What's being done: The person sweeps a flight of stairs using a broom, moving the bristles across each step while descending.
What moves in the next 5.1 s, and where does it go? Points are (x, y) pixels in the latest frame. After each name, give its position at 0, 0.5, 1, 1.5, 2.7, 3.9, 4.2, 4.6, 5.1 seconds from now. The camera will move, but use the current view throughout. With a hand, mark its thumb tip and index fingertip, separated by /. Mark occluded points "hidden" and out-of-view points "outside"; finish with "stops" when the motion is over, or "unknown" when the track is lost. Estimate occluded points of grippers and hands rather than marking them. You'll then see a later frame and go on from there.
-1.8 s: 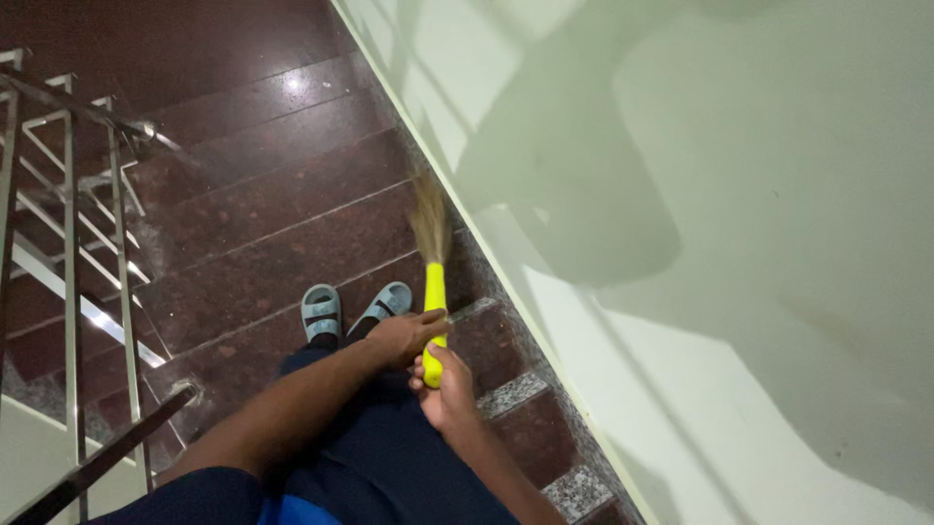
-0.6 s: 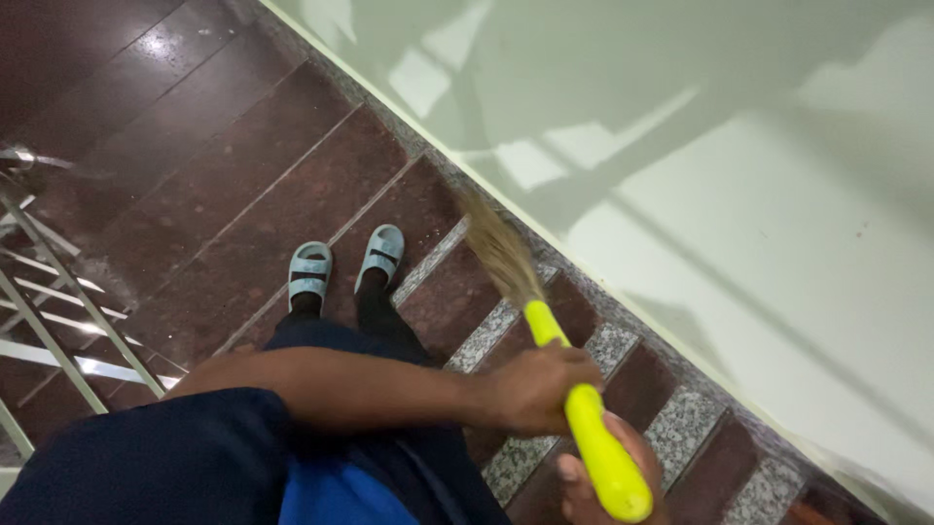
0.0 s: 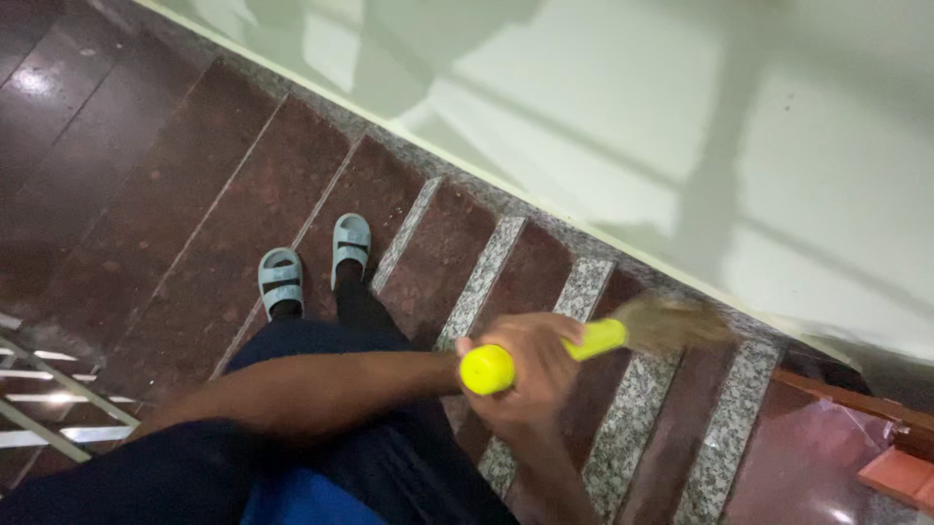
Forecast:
grass broom with yellow handle: (613, 334) (468, 241) (381, 219) (364, 202) (359, 258) (324, 226) (286, 229) (299, 222) (202, 255)
left hand: (561, 386)/(580, 363) (422, 319)/(434, 302) (388, 291)/(395, 268) (382, 278)/(386, 255) (403, 359)/(418, 338) (330, 294)/(336, 296) (369, 286)/(377, 298) (347, 282)/(349, 292) (324, 280)/(304, 295)
right hand: (461, 342)/(488, 341) (365, 349)/(377, 323) (344, 329)/(349, 314) (344, 332)/(350, 322) (422, 393)/(415, 362) (333, 309)/(335, 302) (365, 309)/(359, 300) (323, 312)/(321, 303) (316, 323)/(307, 297)

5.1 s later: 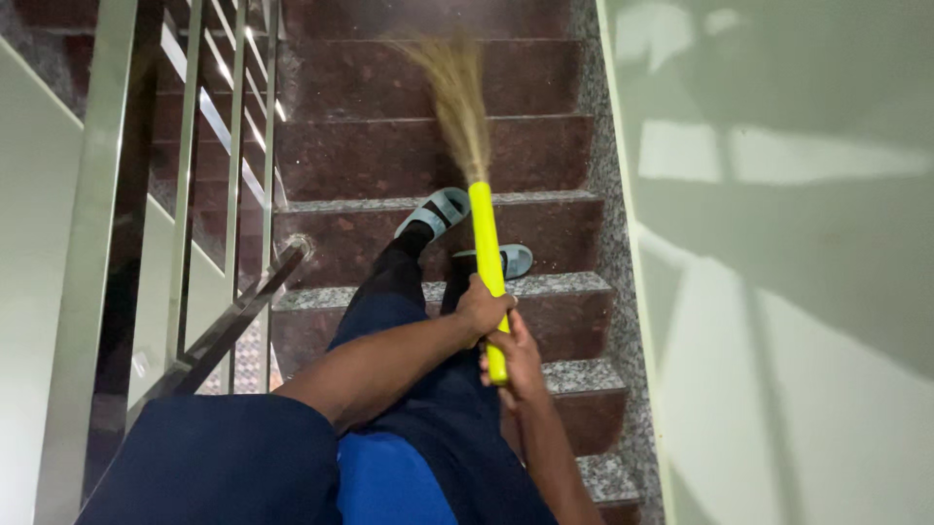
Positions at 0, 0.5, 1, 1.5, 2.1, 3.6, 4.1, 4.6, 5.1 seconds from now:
grass broom with yellow handle: (480, 195) (426, 215) (363, 225) (346, 192) (419, 175) (529, 249) (502, 249) (445, 266) (444, 218)
left hand: (513, 299)/(484, 285) (490, 266)/(479, 270) (432, 247)/(436, 253) (440, 253)/(414, 256) (474, 259)/(449, 249) (546, 304)/(538, 307) (537, 343)/(525, 315) (474, 316)/(469, 323) (462, 325)/(459, 315)
right hand: (491, 335)/(500, 304) (471, 303)/(463, 295) (421, 286)/(423, 290) (435, 293)/(425, 270) (451, 298)/(455, 270) (538, 330)/(538, 305) (527, 387)/(539, 340) (448, 351)/(458, 322) (427, 370)/(459, 329)

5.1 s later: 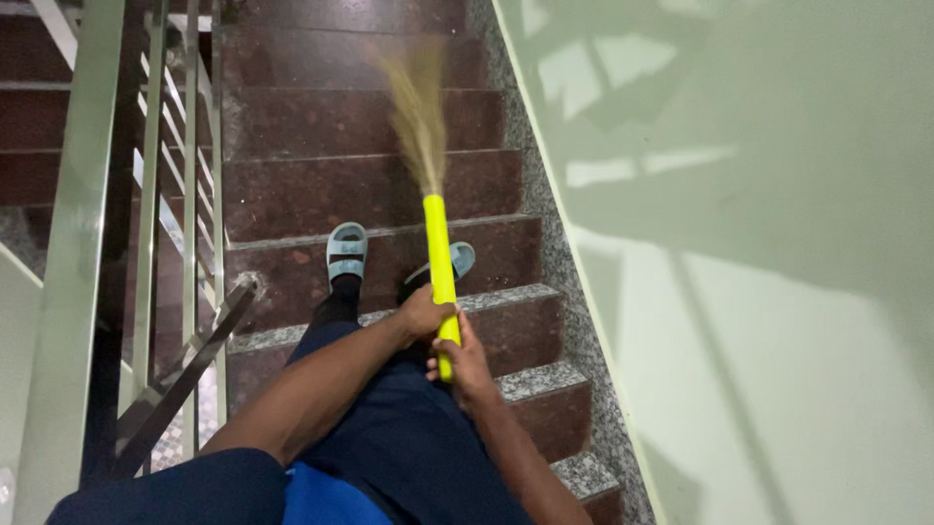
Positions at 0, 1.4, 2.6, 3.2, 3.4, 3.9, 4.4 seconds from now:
grass broom with yellow handle: (433, 206) (516, 246) (570, 255) (571, 260) (552, 253) (554, 255) (563, 222)
left hand: (457, 306)/(450, 301) (519, 308)/(511, 324) (550, 297)/(546, 307) (547, 310)/(535, 318) (553, 327)/(545, 327) (531, 319)/(516, 321) (549, 316)/(533, 292)
right hand: (436, 343)/(458, 306) (509, 314)/(502, 304) (545, 301)/(541, 293) (541, 308)/(538, 301) (561, 333)/(550, 315) (533, 315)/(527, 306) (544, 318)/(546, 298)

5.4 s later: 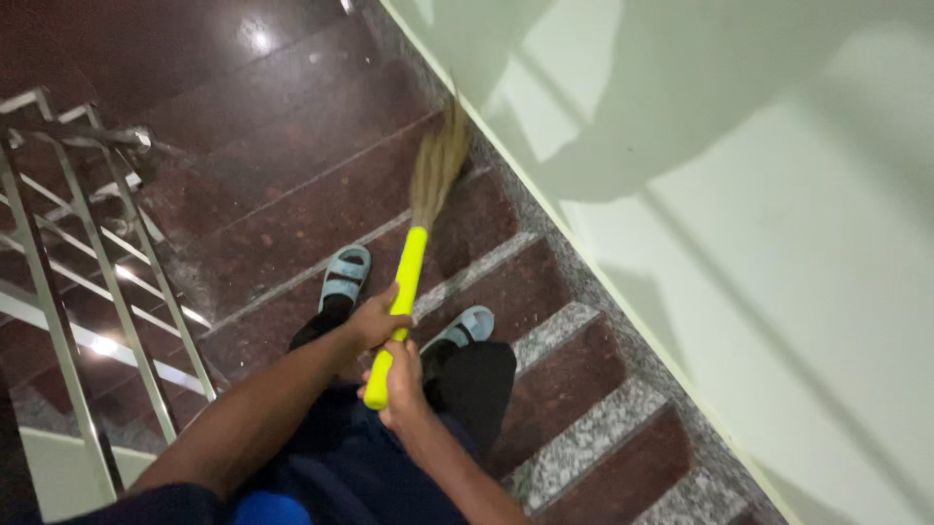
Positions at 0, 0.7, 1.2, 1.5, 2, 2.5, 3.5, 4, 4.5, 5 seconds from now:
grass broom with yellow handle: (417, 238) (429, 246) (405, 232) (414, 259) (418, 242) (347, 253) (225, 298) (259, 250) (337, 267) (308, 246)
left hand: (413, 321)/(397, 282) (407, 346)/(411, 342) (409, 354)/(411, 346) (412, 320)/(410, 333) (410, 339)/(409, 341) (435, 327)/(432, 340) (329, 284)/(317, 292) (351, 291)/(336, 285) (390, 308)/(391, 315) (378, 323)/(336, 301)
right hand: (389, 343)/(386, 343) (398, 353)/(394, 342) (397, 364)/(394, 352) (406, 324)/(397, 322) (402, 345)/(399, 332) (406, 388)/(412, 359) (329, 333)/(320, 314) (336, 347)/(336, 307) (344, 347)/(345, 341) (345, 378)/(346, 344)

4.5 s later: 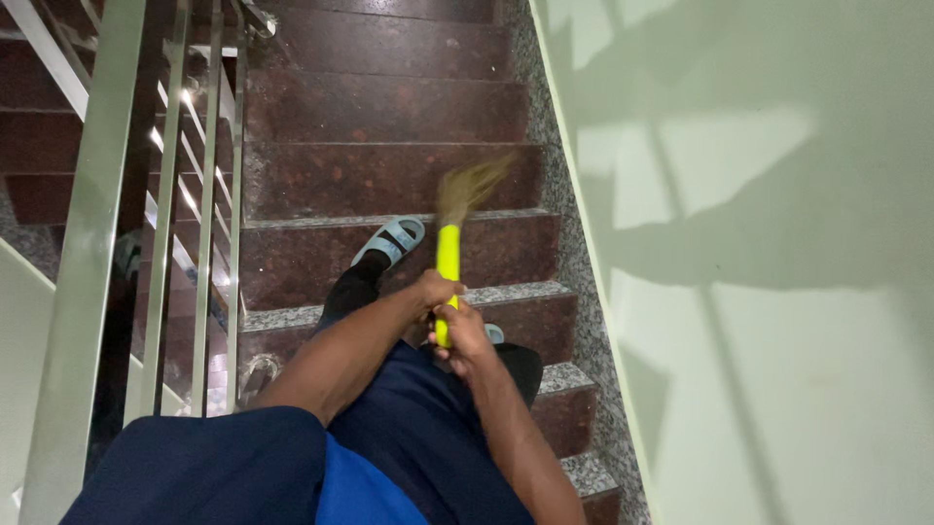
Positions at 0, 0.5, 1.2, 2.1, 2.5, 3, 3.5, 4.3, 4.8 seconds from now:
grass broom with yellow handle: (450, 235) (445, 207) (415, 230) (424, 235) (480, 197) (422, 242) (452, 210) (426, 211) (490, 266)
left hand: (466, 290)/(458, 296) (458, 298)/(425, 261) (454, 300)/(426, 290) (469, 320)/(458, 322) (479, 302)/(474, 292) (481, 322)/(469, 333) (481, 307)/(466, 313) (484, 301)/(462, 292) (499, 330)/(482, 327)
right hand: (439, 305)/(438, 301) (440, 333)/(444, 304) (449, 340)/(445, 314) (462, 360)/(464, 325) (452, 339)/(466, 307) (469, 347)/(465, 321) (470, 330)/(470, 315) (473, 343)/(473, 319) (484, 328)/(476, 324)

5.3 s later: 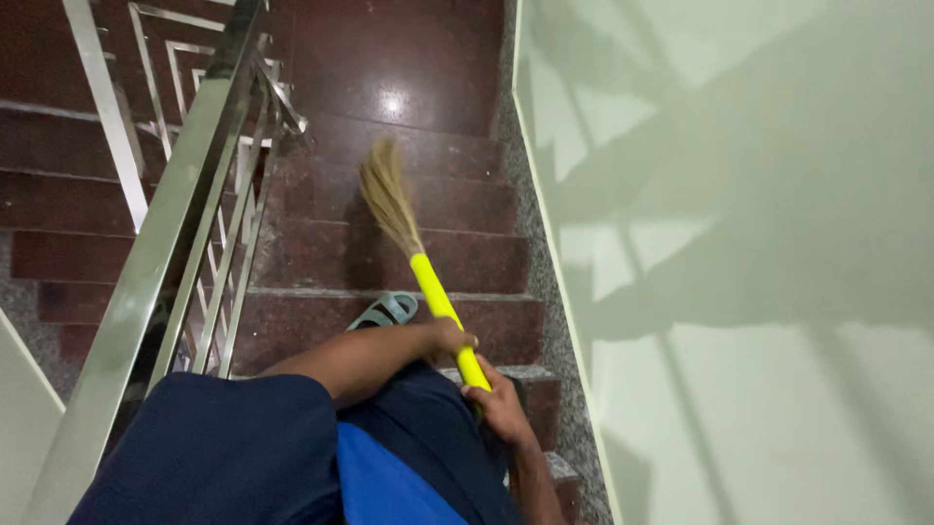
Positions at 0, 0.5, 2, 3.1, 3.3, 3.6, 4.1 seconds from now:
grass broom with yellow handle: (422, 264) (402, 249) (424, 194) (392, 194) (394, 173) (387, 155) (403, 166)
left hand: (479, 343)/(458, 340) (452, 283)/(433, 282) (454, 207)/(446, 213) (461, 202)/(446, 208) (446, 205)/(436, 206) (461, 191)/(438, 194) (463, 201)/(453, 204)
right hand: (466, 390)/(472, 357) (467, 363)/(471, 321) (519, 235)/(508, 204) (475, 219)/(466, 200) (452, 221)/(451, 197) (471, 199)/(459, 175) (466, 218)/(464, 192)

